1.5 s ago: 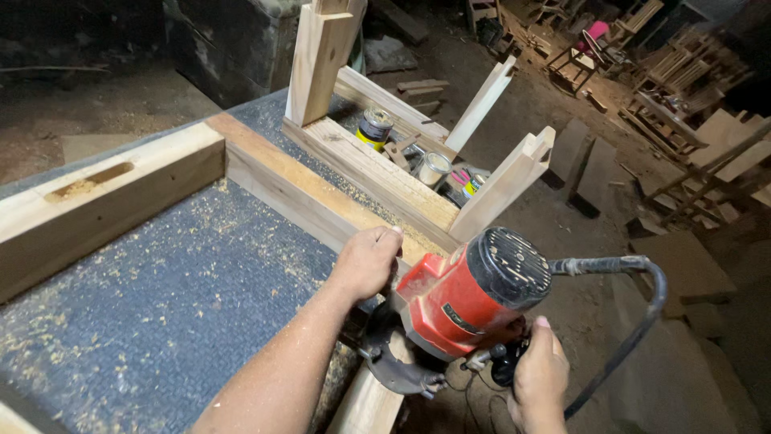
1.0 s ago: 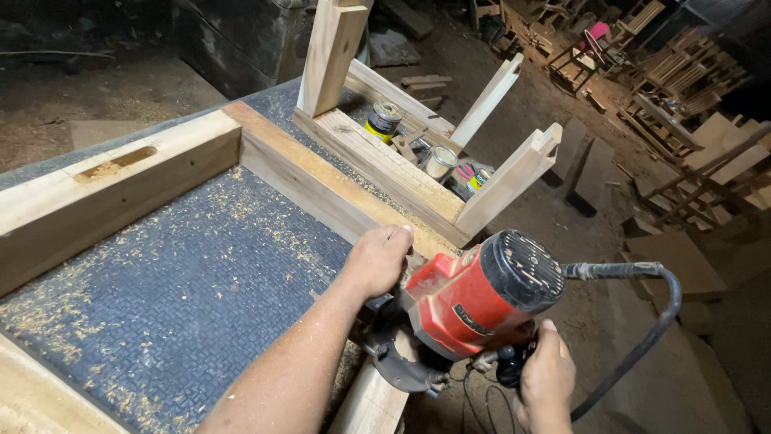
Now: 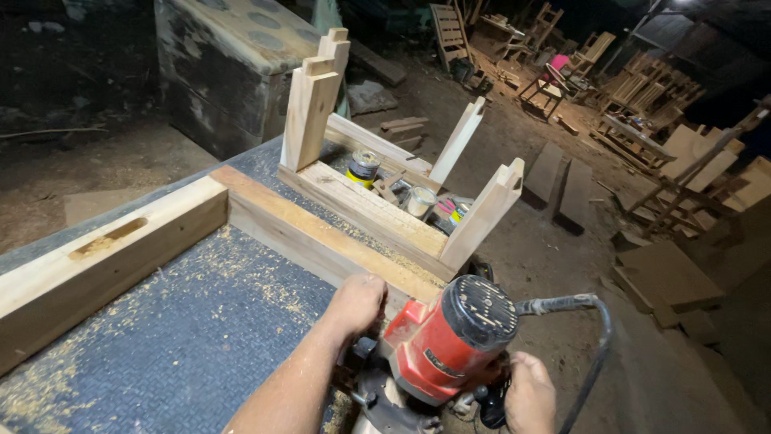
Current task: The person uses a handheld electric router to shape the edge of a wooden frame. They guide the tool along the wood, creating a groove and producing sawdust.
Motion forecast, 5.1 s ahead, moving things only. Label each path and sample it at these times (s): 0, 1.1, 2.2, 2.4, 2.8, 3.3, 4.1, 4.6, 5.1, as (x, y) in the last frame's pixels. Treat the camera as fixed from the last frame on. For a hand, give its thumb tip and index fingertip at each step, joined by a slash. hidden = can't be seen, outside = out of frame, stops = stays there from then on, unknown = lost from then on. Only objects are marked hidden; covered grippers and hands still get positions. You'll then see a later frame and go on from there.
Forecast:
red and black electric router: (443, 347) (443, 332) (446, 337) (440, 343) (436, 343) (442, 331) (438, 342) stops
left hand: (375, 284)/(380, 302) (381, 280)/(378, 278) (384, 284)/(379, 291) (382, 273)/(379, 297) stops
right hand: (517, 360)/(510, 355) (509, 339)/(502, 344) (508, 348)/(500, 351) (505, 346)/(498, 346) (504, 344)/(496, 347) (503, 325)/(496, 328) (506, 348)/(500, 348) (504, 348)/(500, 352) (500, 341)/(498, 342)

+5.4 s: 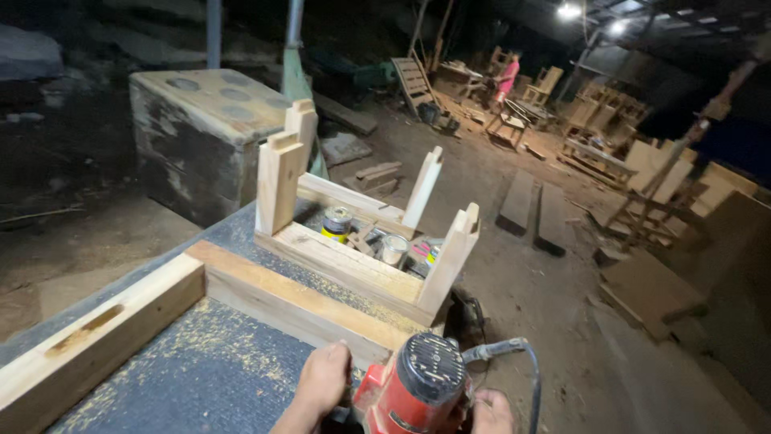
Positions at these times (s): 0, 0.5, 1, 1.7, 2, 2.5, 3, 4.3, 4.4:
left hand: (341, 347)/(345, 374) (338, 349)/(344, 370) (338, 344)/(341, 374) (338, 350)/(339, 371) (337, 343)/(341, 368) (342, 345)/(341, 360) (340, 355)/(339, 354) (334, 341)/(335, 352) (336, 354)/(334, 358)

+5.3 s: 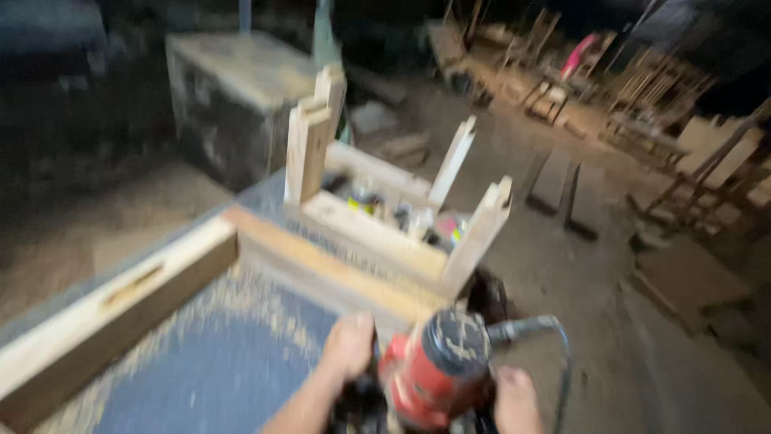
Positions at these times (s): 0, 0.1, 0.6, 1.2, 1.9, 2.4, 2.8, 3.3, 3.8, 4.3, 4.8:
red and black electric router: (435, 375) (440, 381) (436, 387) (435, 373) (435, 378) (434, 393) (437, 388) (434, 397) (433, 389) (440, 390) (442, 385)
left hand: (368, 321)/(366, 332) (369, 320)/(369, 327) (364, 314)/(372, 319) (369, 337)/(365, 342) (371, 339)/(367, 351) (365, 330)/(366, 351) (364, 331)/(363, 355) (360, 347)/(361, 362) (370, 346)/(366, 351) (360, 323)/(365, 350) (359, 318)/(367, 338)
right hand: (497, 371)/(495, 365) (499, 363)/(497, 358) (502, 372)/(500, 371) (503, 381)/(499, 380) (504, 386)/(501, 385) (502, 383)/(499, 382) (511, 391)/(503, 392) (503, 390)/(498, 387) (507, 391)/(503, 391) (527, 402)/(517, 391) (524, 389)/(519, 379)

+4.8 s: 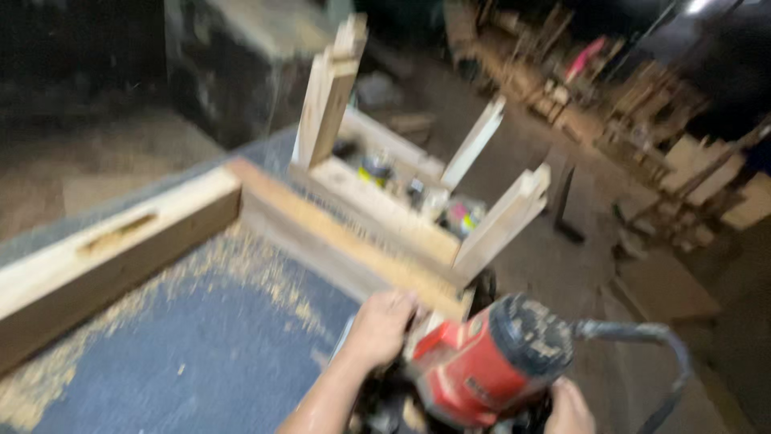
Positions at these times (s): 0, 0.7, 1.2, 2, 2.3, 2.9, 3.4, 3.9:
red and black electric router: (484, 366) (472, 362) (470, 374) (477, 358) (472, 359) (479, 367) (471, 359) (478, 373)
left hand: (412, 287)/(415, 311) (419, 298)/(411, 331) (410, 304)/(407, 335) (416, 298)/(406, 322) (426, 300)/(412, 318) (422, 292)/(418, 322) (417, 297)/(411, 325) (416, 305)/(409, 335)
right hand: (558, 377)/(552, 367) (538, 383)/(531, 370) (535, 386)/(522, 373) (534, 371)/(521, 370) (539, 373)/(527, 369) (553, 377)/(535, 386) (542, 382)/(524, 383) (538, 398)/(529, 395)

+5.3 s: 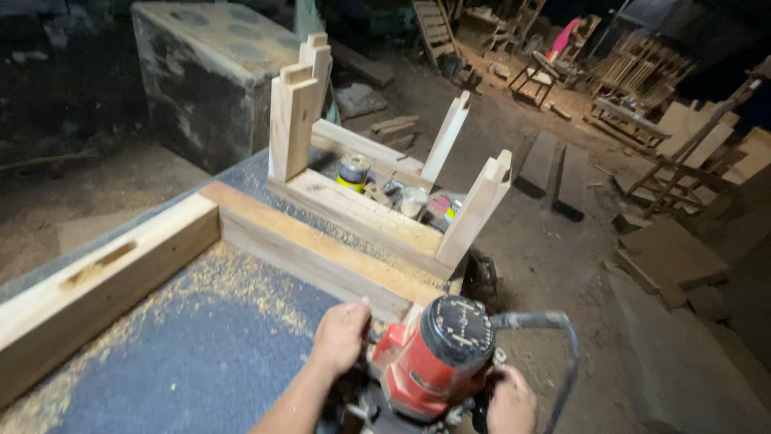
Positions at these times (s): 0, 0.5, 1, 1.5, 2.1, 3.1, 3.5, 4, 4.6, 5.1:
red and black electric router: (432, 364) (433, 377) (436, 371) (433, 355) (448, 342) (448, 347) (445, 351) (440, 349) stops
left hand: (364, 298)/(361, 326) (365, 307)/(364, 337) (369, 307)/(369, 331) (378, 305)/(371, 315) (364, 287)/(367, 309) (367, 287)/(370, 314) (366, 291)/(370, 318) (367, 290)/(369, 319) (366, 291)/(365, 319) (365, 292)/(374, 314)
right hand: (495, 379)/(492, 376) (503, 380)/(495, 371) (506, 367)/(499, 361) (505, 373)/(493, 362) (529, 363)/(523, 348) (524, 350)/(514, 348) (520, 352)/(510, 355) (515, 354)/(502, 351) (512, 359)/(501, 352) (520, 355)/(503, 357)

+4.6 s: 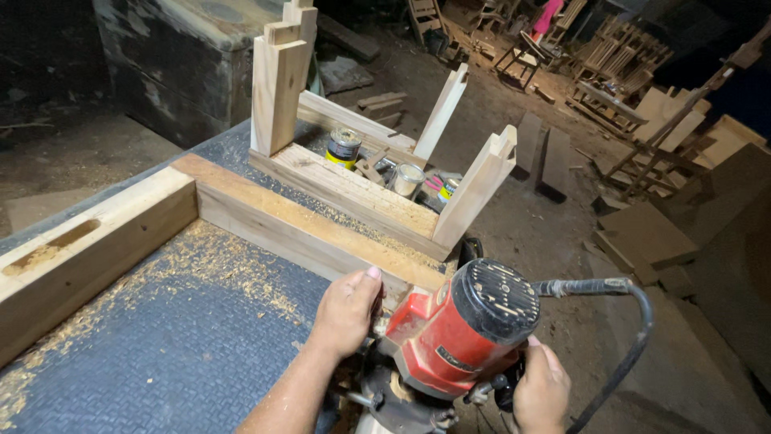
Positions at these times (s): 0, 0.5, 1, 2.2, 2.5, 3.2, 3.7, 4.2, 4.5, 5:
red and black electric router: (451, 338) (454, 338) (453, 337) (457, 323) (455, 319) (455, 333) stops
left hand: (374, 269)/(372, 300) (374, 270)/(383, 295) (373, 273)/(373, 304) (385, 263)/(387, 291) (382, 260)/(386, 289) (378, 266)/(382, 298) stops
right hand: (531, 343)/(517, 336) (541, 339)/(521, 341) (536, 344)/(518, 339) (537, 327)/(521, 338) (534, 322)/(518, 334) (535, 337)/(516, 340) stops

